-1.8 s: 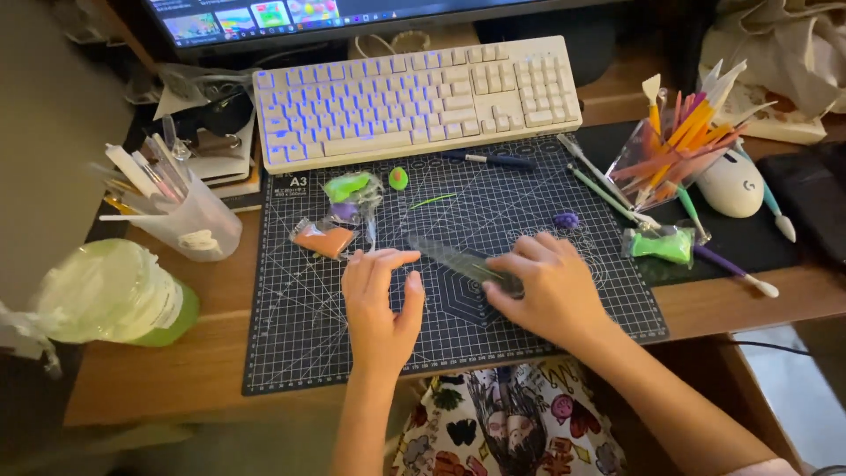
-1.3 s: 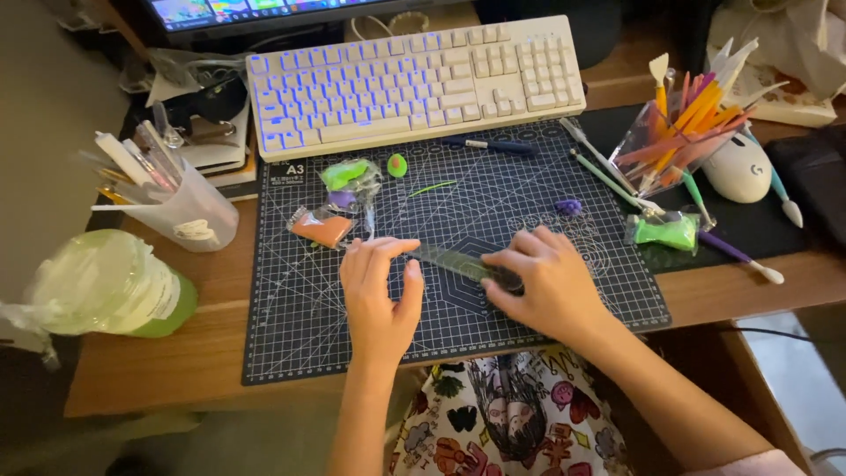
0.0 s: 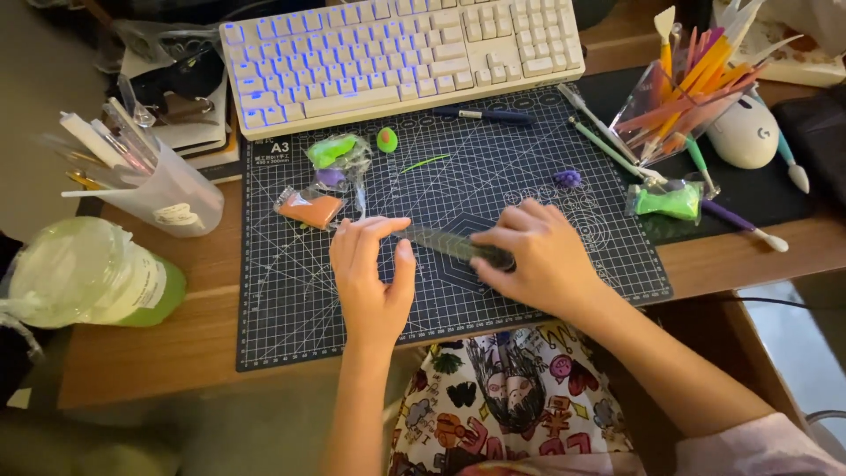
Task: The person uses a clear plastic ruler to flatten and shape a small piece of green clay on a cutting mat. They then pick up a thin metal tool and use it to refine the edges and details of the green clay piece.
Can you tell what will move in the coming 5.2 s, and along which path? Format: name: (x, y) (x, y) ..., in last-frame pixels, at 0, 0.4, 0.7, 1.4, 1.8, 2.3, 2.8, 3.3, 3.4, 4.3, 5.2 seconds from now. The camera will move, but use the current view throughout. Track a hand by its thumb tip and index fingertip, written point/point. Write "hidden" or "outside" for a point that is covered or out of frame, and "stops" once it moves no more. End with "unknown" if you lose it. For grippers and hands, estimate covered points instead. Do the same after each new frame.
clear plastic ruler: (453, 245) (441, 243) (440, 246) (465, 245) (465, 242) (460, 246) (465, 239) (454, 242) (450, 247) (469, 210) (433, 241)
left hand: (404, 238)/(411, 223) (399, 237)/(406, 222) (400, 238)/(406, 222) (385, 243)/(395, 230) (389, 241)/(396, 227) (382, 245)/(392, 233) (392, 238)/(400, 226) (395, 238)/(401, 226) (396, 238)/(401, 226) (395, 238)/(405, 228) (383, 250)/(371, 227)
right hand: (477, 260)/(482, 244) (466, 255)/(466, 239) (466, 259)/(466, 245) (483, 264)/(482, 240) (484, 258)/(484, 234) (475, 262)/(475, 242) (490, 255)/(491, 237) (471, 258)/(475, 240) (472, 260)/(474, 243) (494, 234)/(497, 220) (458, 259)/(460, 242)

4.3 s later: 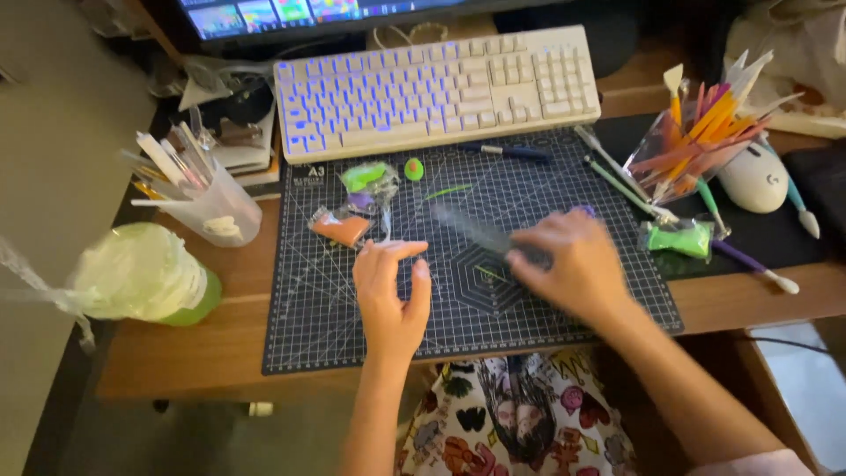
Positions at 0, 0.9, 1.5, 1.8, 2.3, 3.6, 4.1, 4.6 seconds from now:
clear plastic ruler: (489, 237) (454, 264) (453, 262) (460, 248) (468, 238) (499, 224) (479, 270) (462, 271)
left hand: (421, 258)/(430, 249) (409, 269)/(399, 246) stops
right hand: (512, 260)/(515, 247) (477, 282)/(480, 266) (472, 280)/(479, 265) (478, 274)/(484, 260) (491, 263)/(495, 248) (518, 254)/(524, 239) (501, 286)/(504, 271) (490, 288)/(491, 273)

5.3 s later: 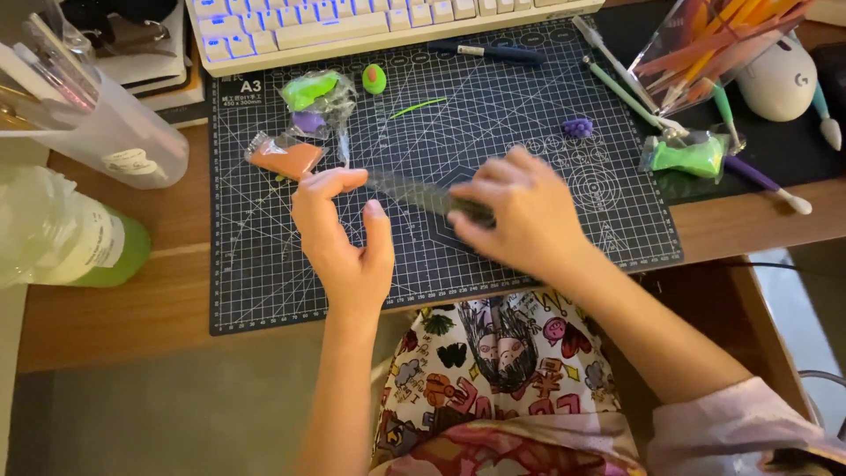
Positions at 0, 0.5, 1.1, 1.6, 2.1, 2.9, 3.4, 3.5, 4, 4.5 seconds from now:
clear plastic ruler: (430, 197) (430, 193) (428, 196) (508, 142) (506, 135) (510, 136) (518, 132) (519, 132) (523, 139) (523, 139)
left hand: (368, 195)/(366, 177) (444, 223)/(453, 201) (445, 222)/(450, 205) (437, 212)/(445, 183) (467, 240)/(478, 202) (469, 240)/(471, 207) (472, 239)/(471, 193) (474, 239)/(472, 191) (500, 290)/(501, 217) (510, 304)/(499, 210)
right hand: (453, 217)/(458, 201) (463, 213)/(464, 191) (462, 214)/(462, 194) (535, 170)/(542, 149) (535, 172)/(552, 143) (556, 172)/(556, 153) (567, 161)/(565, 143) (566, 163)/(563, 145) (545, 194)/(545, 177) (541, 207)/(539, 194)

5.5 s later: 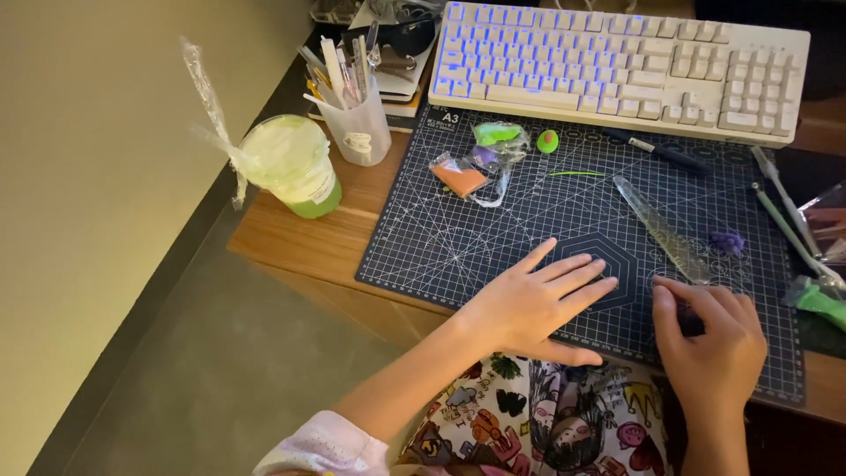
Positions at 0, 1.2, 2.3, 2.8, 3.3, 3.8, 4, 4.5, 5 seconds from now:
white-handled metal needle tool: hidden hidden hidden hidden hidden (491, 241) (546, 278) (570, 316) (635, 343)
left hand: (595, 362)/(614, 278) (278, 67)/(308, 76) (373, 111)/(322, 54) (369, 79)/(341, 45) (311, 7)/(315, 17) (440, 231)/(443, 225) (489, 273)/(493, 270) (527, 326)/(526, 320) (600, 391)/(596, 379)
right hand: (662, 289)/(658, 282) (666, 288)/(657, 284) (665, 288)/(655, 285) (668, 288)/(657, 284) (669, 289)/(657, 284) (678, 300)/(662, 298) (625, 322)/(610, 299) (649, 308)/(642, 319) (604, 360)/(594, 347)

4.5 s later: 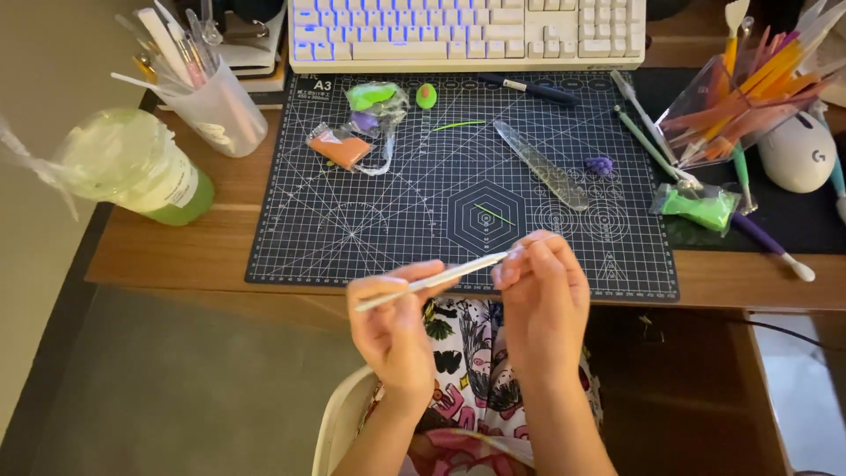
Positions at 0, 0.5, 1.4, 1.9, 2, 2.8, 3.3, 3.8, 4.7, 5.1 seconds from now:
short thin green clay strip: (493, 214) (493, 214) (493, 214) (497, 218) (498, 219) (501, 213) (502, 210) (514, 184) (520, 193) (522, 189)
white-handled metal needle tool: (456, 272) (528, 282) (603, 237) (614, 235) (614, 234) (612, 236) (611, 236) (607, 234) (585, 201) (572, 210)
left hand: (414, 293)/(410, 287) (503, 336)/(500, 326) (493, 227)/(501, 202) (508, 222)/(504, 218) (509, 223)/(503, 219) (493, 217)/(495, 209) (496, 205)/(496, 203) (503, 183)/(504, 183) (503, 201)/(515, 197) (509, 203)/(505, 184)
right hand: (530, 246)/(524, 259) (504, 306)/(493, 295) (614, 253)/(605, 235) (620, 247)/(604, 232) (620, 247)/(604, 232) (618, 249)/(602, 232) (618, 249)/(600, 234) (612, 250)/(600, 234) (589, 200)/(559, 169) (578, 214)/(545, 208)

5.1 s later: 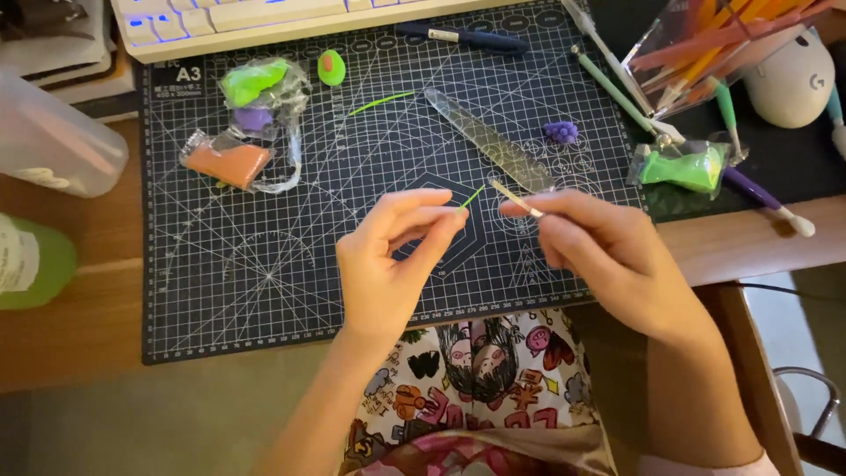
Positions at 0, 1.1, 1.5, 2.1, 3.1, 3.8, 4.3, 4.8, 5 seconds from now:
white-handled metal needle tool: (539, 216) (530, 215) (528, 236) (517, 221) (519, 231) (510, 225) (510, 222) (519, 229) (523, 236)
left hand: (457, 221)/(448, 196) (455, 223)/(443, 199) (457, 222)/(445, 196) (458, 224)/(443, 195) (456, 223)/(441, 195) (457, 223)/(440, 196) (456, 222)/(444, 199) (460, 220)/(459, 210) (471, 221)/(473, 212)
right hand: (547, 222)/(504, 214) (534, 214)/(494, 211) (532, 233)/(511, 238) (521, 220)/(479, 178) (523, 226)/(480, 180) (516, 224)/(474, 183) (515, 220)/(471, 183) (523, 231)/(479, 196) (528, 240)/(481, 203)

